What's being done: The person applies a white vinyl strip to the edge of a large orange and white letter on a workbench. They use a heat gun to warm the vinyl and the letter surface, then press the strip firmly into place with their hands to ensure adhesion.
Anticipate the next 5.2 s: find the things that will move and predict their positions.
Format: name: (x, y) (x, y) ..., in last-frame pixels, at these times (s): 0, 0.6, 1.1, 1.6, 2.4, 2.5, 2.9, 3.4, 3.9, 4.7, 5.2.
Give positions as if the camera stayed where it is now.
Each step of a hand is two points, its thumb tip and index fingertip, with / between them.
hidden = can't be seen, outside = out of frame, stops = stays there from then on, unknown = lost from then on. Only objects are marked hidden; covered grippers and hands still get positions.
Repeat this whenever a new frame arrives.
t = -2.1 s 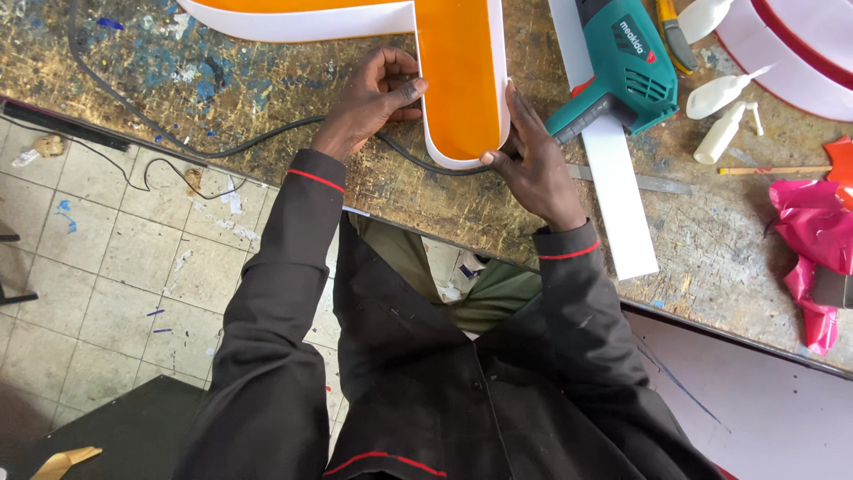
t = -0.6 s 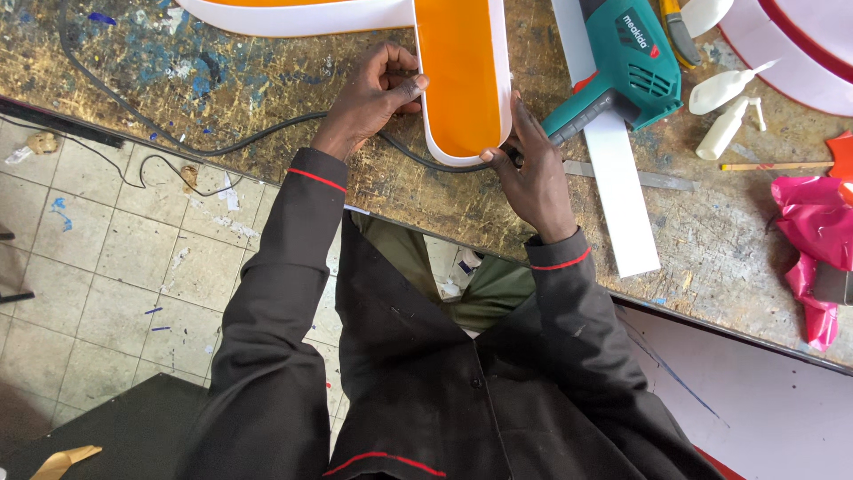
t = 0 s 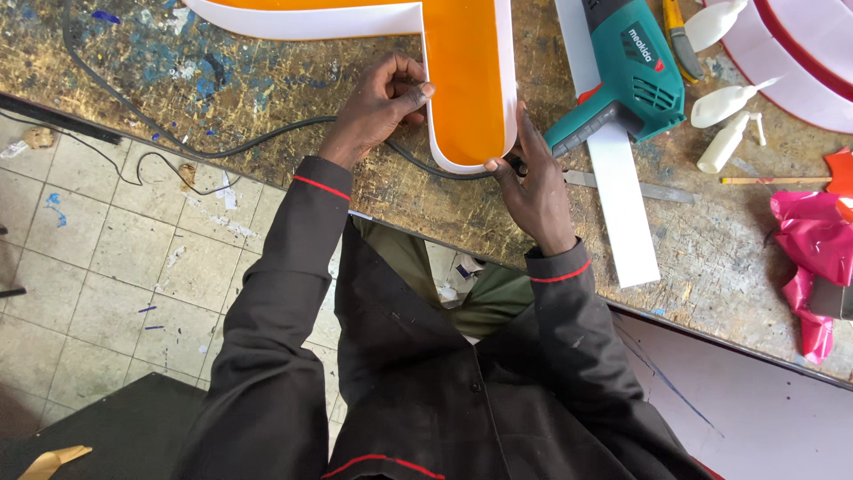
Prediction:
large orange and white letter: (461, 40) (457, 23) (458, 26) (461, 29) (459, 33) (459, 35) (460, 40) (463, 48) (464, 44) stops

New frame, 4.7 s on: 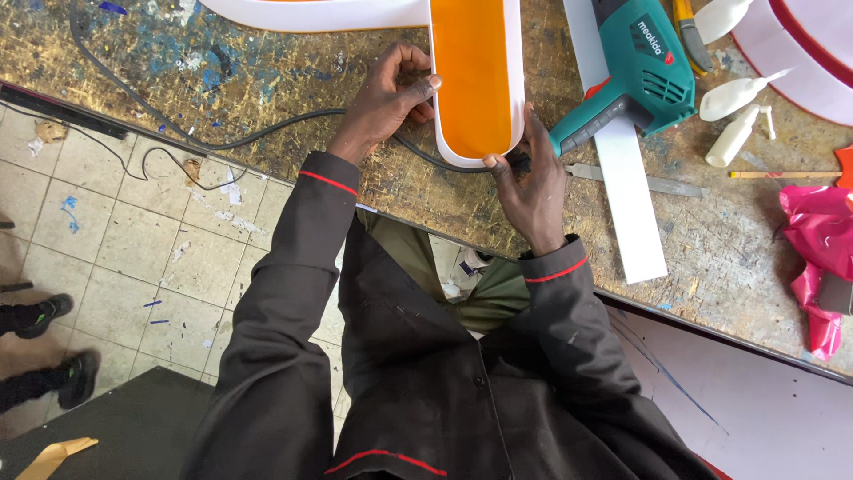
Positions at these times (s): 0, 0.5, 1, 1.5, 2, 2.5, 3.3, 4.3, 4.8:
large orange and white letter: (468, 35) (466, 32) (466, 33) (468, 35) (468, 35) (466, 27) (468, 29) (474, 32) (472, 16)
left hand: (435, 78)/(428, 71) (433, 79)/(430, 71) (433, 81)/(433, 70) (436, 80)/(433, 68) (435, 84)/(435, 65) (436, 84)/(434, 68) (433, 89)/(426, 91) (443, 169)/(432, 138) (437, 165)/(428, 131)

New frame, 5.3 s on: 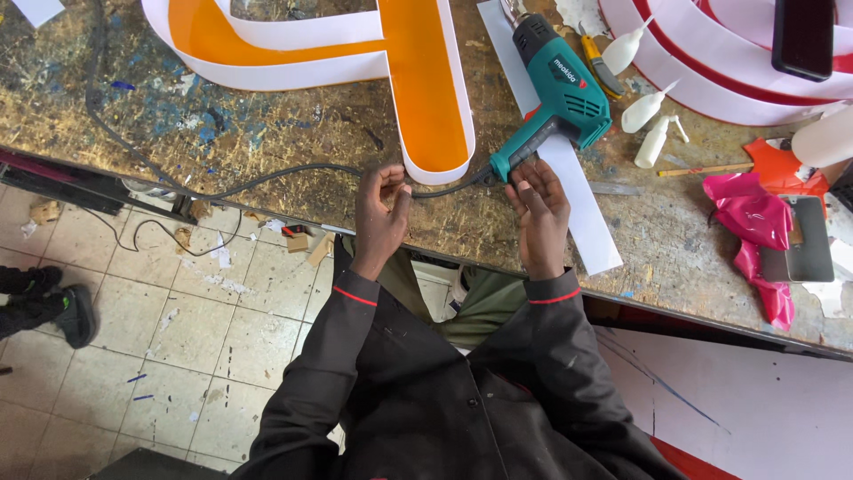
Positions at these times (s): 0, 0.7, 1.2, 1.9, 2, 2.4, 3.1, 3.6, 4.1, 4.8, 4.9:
left hand: (406, 189)/(401, 168) (383, 155)/(369, 125) (371, 122)/(368, 102) (376, 88)/(377, 65) (375, 89)/(379, 68) (375, 103)/(377, 77) (378, 97)/(380, 80) (380, 145)/(381, 118) (379, 143)/(381, 128) (390, 144)/(384, 129) (391, 145)/(387, 129)
right hand: (524, 185)/(539, 162) (438, 172)/(478, 122) (442, 158)/(462, 120) (449, 162)/(456, 127) (448, 163)/(457, 129) (439, 151)/(453, 118) (434, 123)/(429, 96) (466, 128)/(459, 103) (461, 134)/(458, 99) (429, 174)/(458, 122) (430, 174)/(458, 122)

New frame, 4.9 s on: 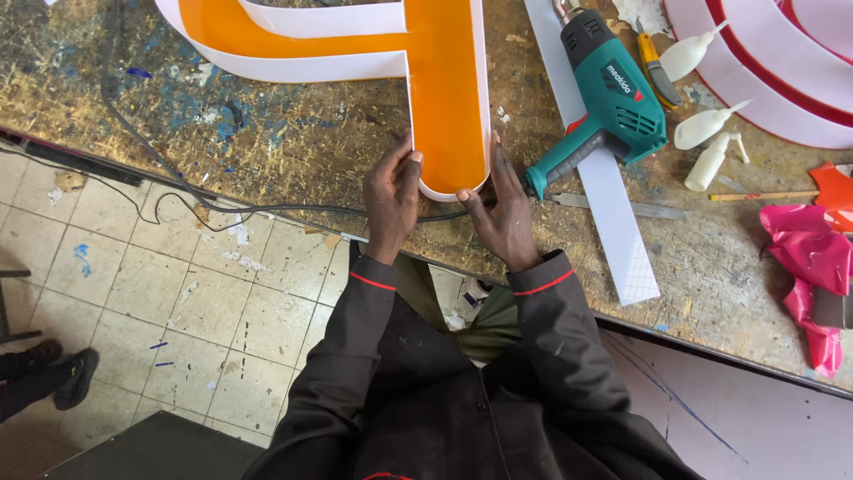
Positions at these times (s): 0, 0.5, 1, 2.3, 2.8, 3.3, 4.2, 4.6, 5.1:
large orange and white letter: (441, 45) (441, 46) (439, 48) (440, 52) (437, 69) (424, 33) (439, 34) (456, 41) (461, 49)
left hand: (417, 157)/(413, 137) (415, 156)/(415, 136) (408, 155)/(404, 131) (396, 140)/(402, 118) (309, 110)/(309, 105) (312, 26)/outside (427, 43)/outside (438, 55)/outside (437, 47)/outside
right hand: (458, 189)/(492, 134) (457, 189)/(492, 136) (456, 188)/(494, 135) (476, 162)/(501, 122) (489, 210)/(494, 135) (496, 188)/(497, 132) (483, 138)/(478, 158) (493, 163)/(477, 134) (614, 182)/(604, 176)

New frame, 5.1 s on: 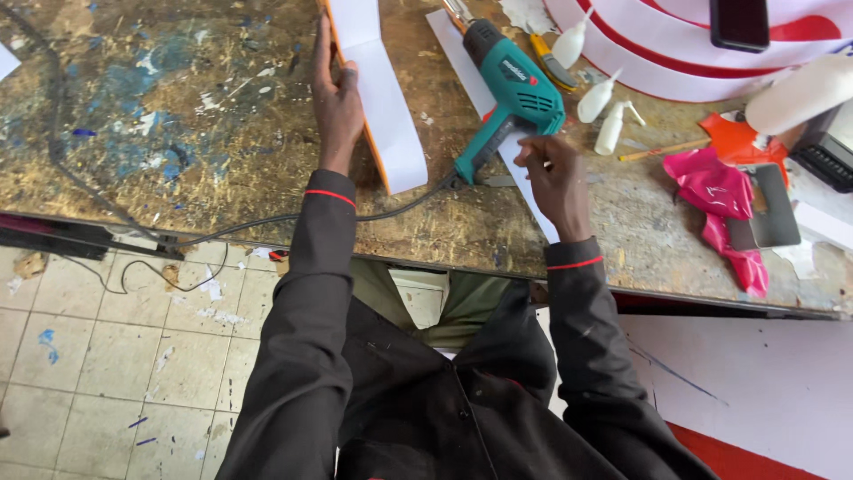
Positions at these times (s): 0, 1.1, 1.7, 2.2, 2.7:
large orange and white letter: (369, 60) (364, 68) (374, 80) (376, 83) (374, 91)
flat metal file: (501, 181) (490, 178) (389, 166) (378, 141) (370, 121)
left hand: (348, 62)/(323, 23) (344, 65)/(318, 30) (355, 79)/(330, 50) stops
right hand: (522, 150)/(515, 147) (573, 227)/(586, 215) (420, 216)/(422, 180) (401, 196)/(405, 156) (403, 190)/(402, 149)

